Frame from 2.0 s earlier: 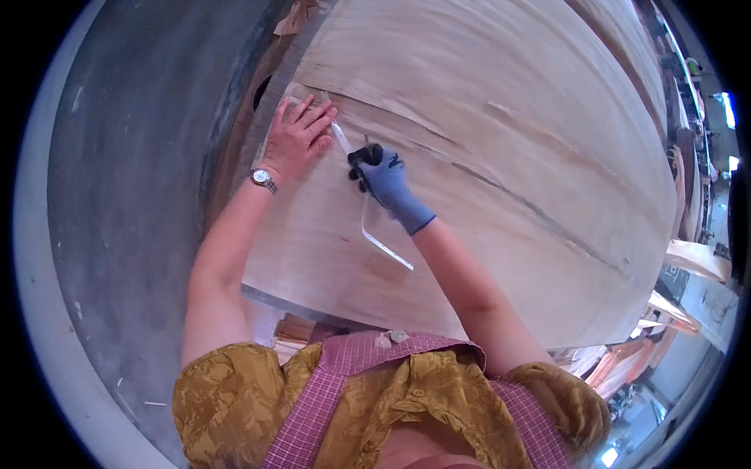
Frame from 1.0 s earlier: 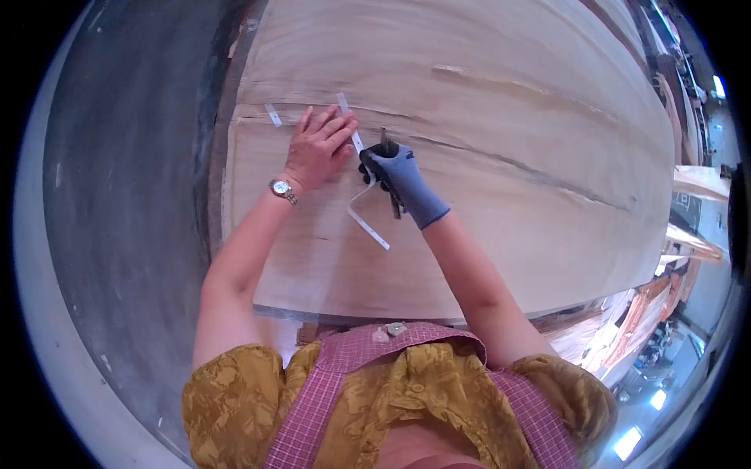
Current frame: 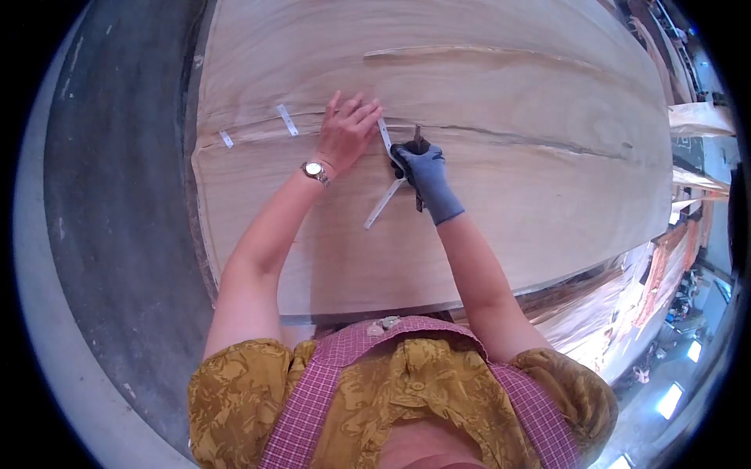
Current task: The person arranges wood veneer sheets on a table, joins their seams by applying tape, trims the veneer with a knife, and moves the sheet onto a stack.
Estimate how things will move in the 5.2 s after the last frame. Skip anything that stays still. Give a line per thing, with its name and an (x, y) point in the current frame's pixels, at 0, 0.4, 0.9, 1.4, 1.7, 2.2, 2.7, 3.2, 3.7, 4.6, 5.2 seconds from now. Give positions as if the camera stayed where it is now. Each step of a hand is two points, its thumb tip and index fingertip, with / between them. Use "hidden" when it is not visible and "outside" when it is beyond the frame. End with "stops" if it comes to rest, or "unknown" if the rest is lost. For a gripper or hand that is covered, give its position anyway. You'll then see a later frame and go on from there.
dark utility knife: (419, 162) (418, 148) (530, 279) (492, 327) hidden hidden hidden (468, 286) (568, 308) hidden hidden
long white perforated tape strip: (395, 184) (408, 200) (513, 300) (504, 281) (540, 298) (552, 292) (574, 304) (533, 290) (526, 298) (591, 304) (668, 322)
long wood veneer strip: hidden hidden hidden (445, 253) (445, 253) (442, 238) (439, 273) (497, 269) (579, 295) (615, 315) (683, 277)
left hand: (376, 129)/(381, 111) (380, 155)/(392, 131) (469, 132)/(469, 119) (576, 249)/(586, 238) (572, 249)/(584, 241) (568, 255)/(577, 229) (575, 256)/(583, 242) (572, 252)/(585, 242) (575, 252)/(589, 243) (619, 315)/(615, 300) unknown
right hand: (394, 145)/(396, 150) (405, 153)/(408, 154) (522, 304)/(511, 299) (493, 327)/(493, 324) (478, 325)/(473, 326) (426, 253)/(425, 253) (424, 292)/(419, 290) (469, 283)/(470, 278) (574, 303)/(577, 297) (618, 329)/(622, 322) (626, 320)/(637, 314)

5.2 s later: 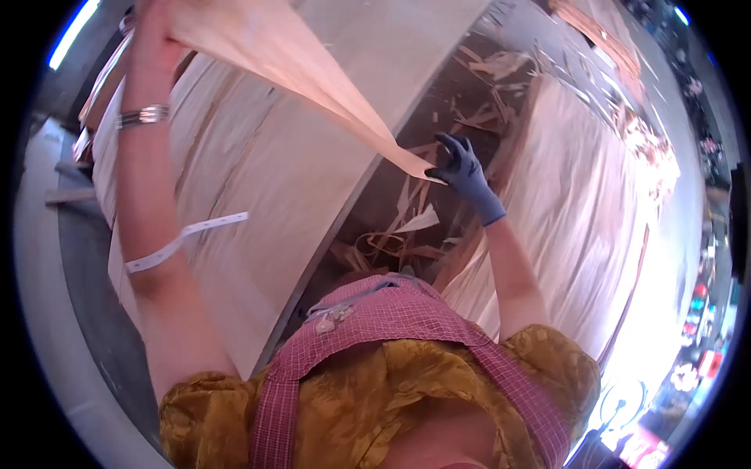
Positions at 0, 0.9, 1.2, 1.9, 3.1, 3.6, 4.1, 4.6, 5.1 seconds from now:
dark utility knife: hidden outside (247, 42) hidden (358, 54) (311, 34) outside (308, 17) (272, 76)
long white perforated tape strip: (184, 234) (205, 297) (222, 332) (288, 182) (264, 135) (279, 192) (286, 187) (289, 172) (293, 159)
long wood veneer strip: (293, 64) (184, 75) (210, 90) (289, 117) (249, 70) (254, 107) (248, 97) (257, 107) (245, 112)
left hand: outside (122, 231)/(123, 231) (128, 315)/(144, 317) (315, 95)/(326, 104) (206, 79)/(209, 79) (213, 151)/(216, 154) (214, 153)/(218, 159) (220, 146)/(226, 152) (217, 145)/(226, 149)
right hand: (433, 168)/(441, 135) outside (239, 46)/(229, 46) (398, 78)/(397, 68) (361, 54)/(362, 60) (312, 36)/(312, 36) outside (309, 17)/(305, 16) (272, 77)/(276, 79)

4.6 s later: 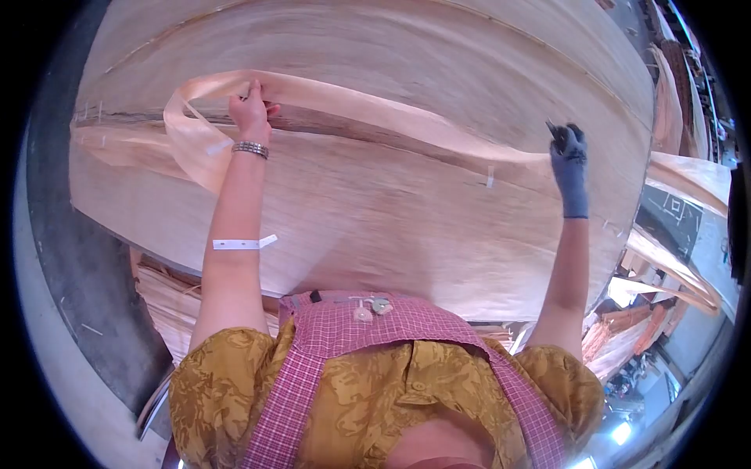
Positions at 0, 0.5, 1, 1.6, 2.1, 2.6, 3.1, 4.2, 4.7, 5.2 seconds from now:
dark utility knife: (555, 134) (417, 105) (420, 116) (364, 119) (487, 129) (362, 97) (499, 165) (404, 121) (412, 136) (340, 208)
long white perforated tape strip: (245, 244) (256, 254) (280, 260) (288, 260) (290, 260) (291, 261) (290, 254) (231, 338) (280, 254) (307, 248)
long wood veneer strip: (346, 103) (324, 93) (340, 104) (295, 92) (290, 91) (273, 91) (337, 100) (232, 170) (230, 132) (230, 132)
left hand: (257, 76)/(255, 88) (248, 79)/(254, 92) (329, 101)/(321, 86) (321, 99)/(314, 84) (345, 108)/(310, 79) (344, 110)/(301, 73) (349, 108)/(312, 71) (266, 204)/(273, 198) (361, 126)/(369, 93) (363, 105)/(376, 85)
right hand: (554, 137)/(558, 128) (412, 111)/(412, 115) (412, 114)/(410, 114) (361, 125)/(365, 115) (481, 129)/(478, 122) (375, 102)/(373, 94) (488, 167)/(501, 154) (412, 128)/(416, 109) (388, 145)/(382, 138) (322, 245)/(315, 223)

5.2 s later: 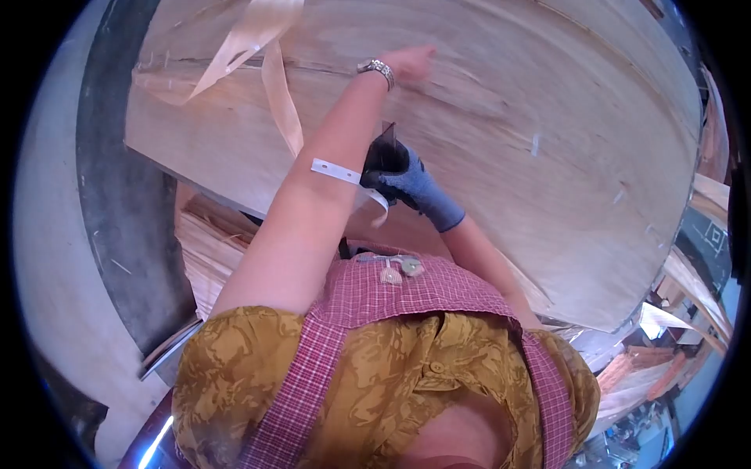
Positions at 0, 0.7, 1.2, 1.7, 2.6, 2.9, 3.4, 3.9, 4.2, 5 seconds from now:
dark utility knife: (388, 143) (401, 190) (508, 119) (498, 116) (524, 119) (509, 137) (485, 125) (307, 128) (397, 113) (550, 176)
long white perforated tape strip: (350, 177) hidden hidden hidden hidden hidden hidden (233, 186) (187, 164) (194, 154)
long wood veneer strip: (279, 94) (279, 94) (279, 94) (279, 94) (279, 94) (279, 94) (279, 94) (231, 58) (195, 14) (291, 43)
short white tape piece: hidden (349, 198) (474, 109) (468, 89) (460, 69) stops
left hand: (420, 64)/(434, 50) (426, 76)/(435, 62) (442, 90)/(442, 73) (444, 93)/(454, 70) (478, 128)/(491, 108) (453, 121)/(464, 100) (458, 133)/(467, 120) (207, 81)/(222, 83) (166, 87)/(180, 85) (211, 58)/(216, 57)
right hand: (366, 175)/(362, 156) (395, 212)/(391, 212) (485, 109)/(480, 112) (479, 106)/(475, 110) (510, 124)/(508, 126) (492, 127)/(487, 127) (467, 132)/(463, 130) (290, 142)/(314, 123) (390, 114)/(397, 111) (544, 171)/(555, 163)

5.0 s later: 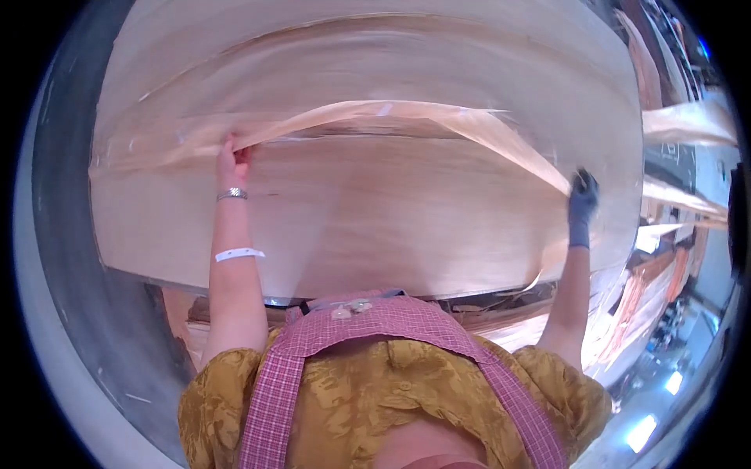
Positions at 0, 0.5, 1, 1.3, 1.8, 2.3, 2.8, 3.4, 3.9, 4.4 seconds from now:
dark utility knife: (581, 178) (518, 126) (504, 128) (503, 176) (492, 198) (517, 176) (525, 168) (552, 125) (517, 152) (518, 156)
long white perforated tape strip: (239, 253) (233, 254) (229, 256) (229, 257) (228, 260) (232, 262) (238, 258) (230, 229) (226, 238) (227, 239)
long wood veneer strip: (405, 111) (396, 122) (388, 132) (392, 158) (380, 162) (375, 151) (345, 167) (339, 91) (370, 127) (379, 128)
left hand: (229, 133)/(233, 131) (222, 132)/(225, 132) (219, 132)/(226, 130) (217, 137)/(224, 134) (215, 139)/(223, 137) (215, 139)/(216, 139) (205, 158)/(184, 165) (193, 111)/(192, 114) (216, 133)/(216, 137) (215, 133)/(212, 143)
right hand: (577, 177)/(581, 169) (511, 138)/(516, 130) (503, 136)/(503, 124) (508, 185)/(510, 164) (487, 210)/(495, 192) (520, 181)/(522, 176) (524, 173)/(528, 168) (552, 127)/(551, 116) (523, 159)/(523, 147) (514, 152)/(519, 140)

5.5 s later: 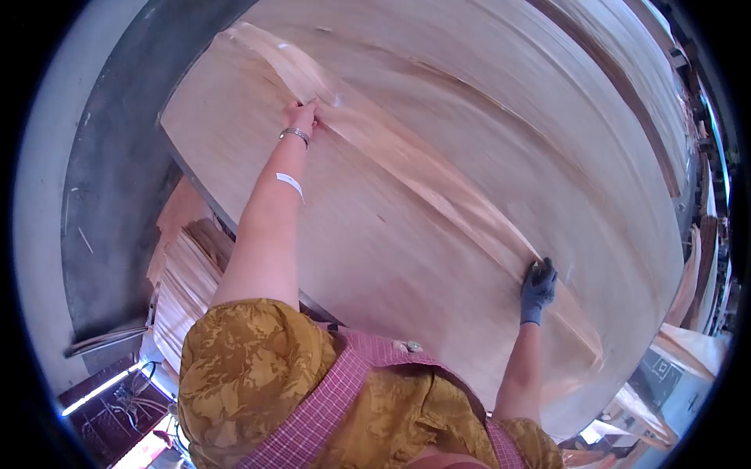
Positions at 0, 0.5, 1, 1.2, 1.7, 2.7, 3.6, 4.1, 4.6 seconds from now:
dark utility knife: (539, 269) (546, 272) (548, 272) (547, 272) (432, 185) (437, 200) (442, 193) stops
long white perforated tape strip: (290, 183) (342, 265) (309, 198) (282, 196) (233, 151) (224, 133) (239, 168) (234, 166) (233, 175)
long wood veneer strip: (422, 170) (427, 167) (440, 177) (426, 167) (367, 124) (372, 133) (373, 128) (367, 127) (384, 138)
left hand: (319, 98)/(312, 106) (462, 234)/(482, 202) (390, 129)/(380, 92) (374, 116)/(363, 84) (279, 54)/(250, 44) (274, 43)/(271, 45) (323, 87)/(309, 57) (286, 59)/(285, 63) (307, 77)/(294, 49)
right hand: (535, 267)/(548, 258) (545, 267)/(557, 259) (546, 269)/(556, 261) (545, 269)/(554, 263) (432, 178)/(445, 156) (439, 196)/(454, 168) (443, 186)/(455, 162) stops

